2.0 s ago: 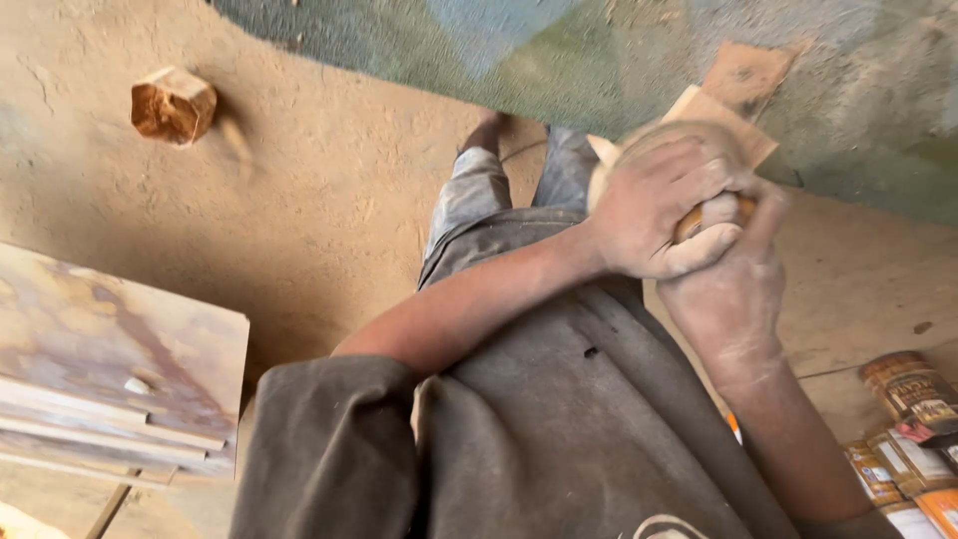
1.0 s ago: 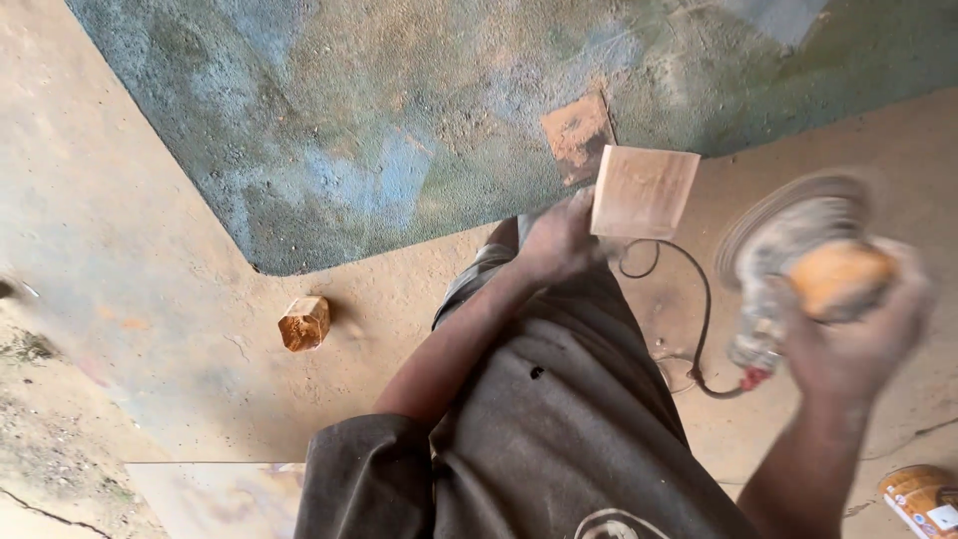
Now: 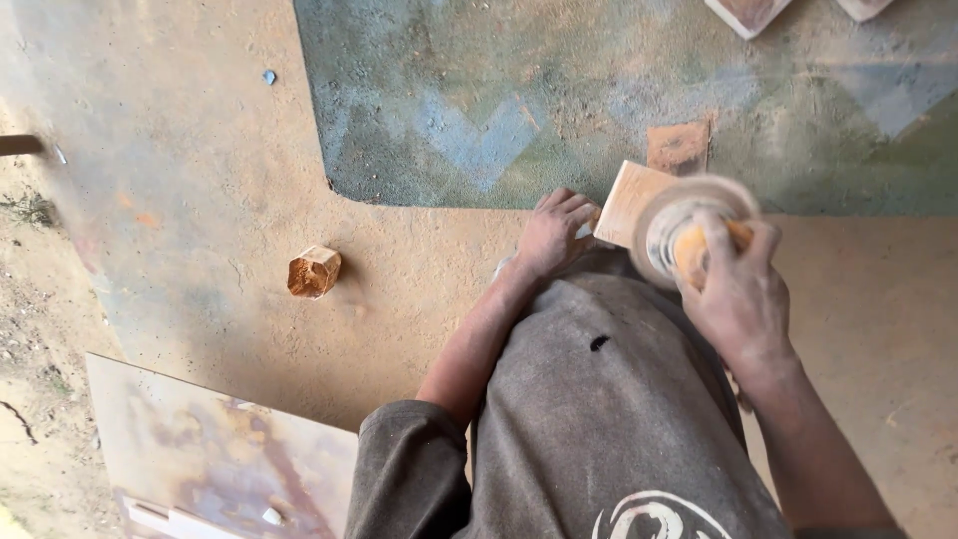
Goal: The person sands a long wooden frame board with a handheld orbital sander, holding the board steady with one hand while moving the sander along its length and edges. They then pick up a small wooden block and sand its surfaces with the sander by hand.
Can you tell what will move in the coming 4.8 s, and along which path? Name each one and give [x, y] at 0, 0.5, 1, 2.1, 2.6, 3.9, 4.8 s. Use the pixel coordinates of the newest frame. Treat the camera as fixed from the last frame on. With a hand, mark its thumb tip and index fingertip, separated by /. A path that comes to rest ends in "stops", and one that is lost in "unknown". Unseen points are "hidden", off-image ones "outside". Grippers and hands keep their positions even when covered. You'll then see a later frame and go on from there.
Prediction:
orange and grey orbital sander: [699, 237] [734, 210] [705, 203] [656, 211] [689, 260] [708, 247] [680, 207]
left hand: [593, 238]/[596, 217] [597, 240]/[601, 219] [614, 243]/[617, 214] [719, 221]/[721, 196] [732, 271]/[748, 256] [762, 255]/[776, 230] [711, 207]/[725, 185]
right hand: [684, 278]/[711, 210] [723, 253]/[728, 192] [705, 249]/[704, 181] [646, 231]/[670, 187] [679, 288]/[699, 257] [703, 287]/[729, 229] [679, 251]/[701, 190]

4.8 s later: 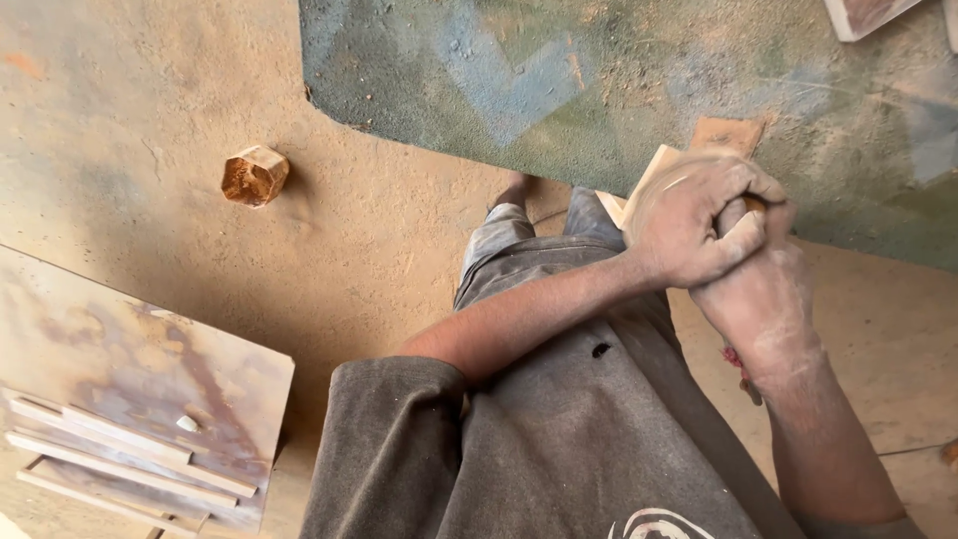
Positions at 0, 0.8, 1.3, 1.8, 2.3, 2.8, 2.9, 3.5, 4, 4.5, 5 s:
orange and grey orbital sander: [707, 210] [743, 232] [704, 180] [738, 230] [711, 197] [742, 205] [747, 205] [726, 258] [688, 266] [714, 257] [712, 253]
left hand: [746, 221]/[764, 199] [809, 253]/[825, 228] [761, 201]/[774, 178] [797, 268]/[817, 237] [772, 218]/[794, 190] [812, 237]/[831, 211] [817, 236]/[833, 212] [786, 300]/[800, 282] [739, 286]/[735, 281] [780, 275]/[772, 261] [786, 270]/[776, 258]
right hand: [690, 254]/[731, 195] [719, 275]/[767, 214] [686, 228]/[728, 168] [711, 268]/[763, 223] [694, 228]/[740, 184] [718, 238]/[774, 206] [724, 241]/[777, 209] [703, 293]/[738, 256] [670, 310]/[697, 269] [702, 298]/[739, 232] [703, 292]/[748, 224]

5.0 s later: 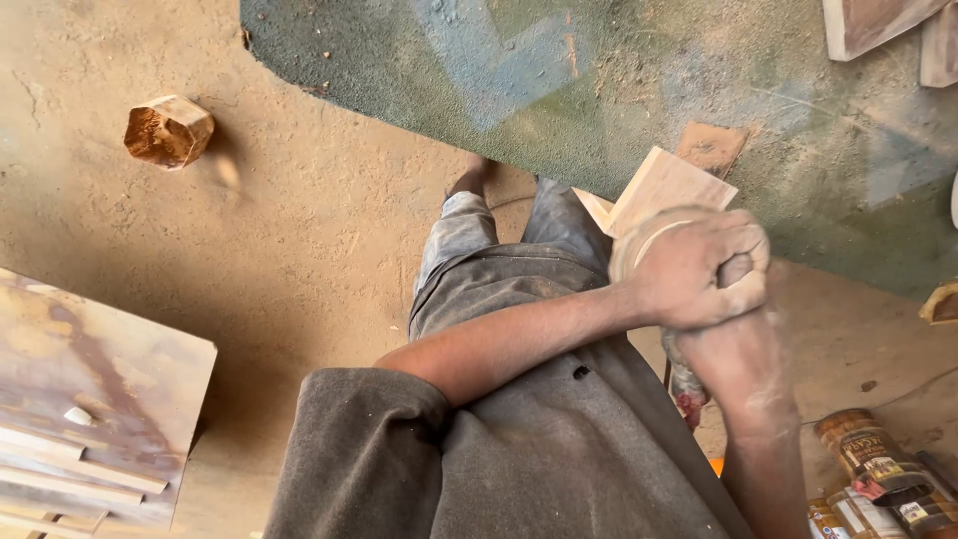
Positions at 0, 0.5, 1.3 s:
orange and grey orbital sander: [686, 264] [651, 242] [657, 248]
left hand: [760, 288]/[749, 274] [712, 244]/[705, 245] [707, 263]/[701, 265]
right hand: [671, 301]/[720, 236] [635, 272]/[667, 220] [629, 273]/[656, 229]

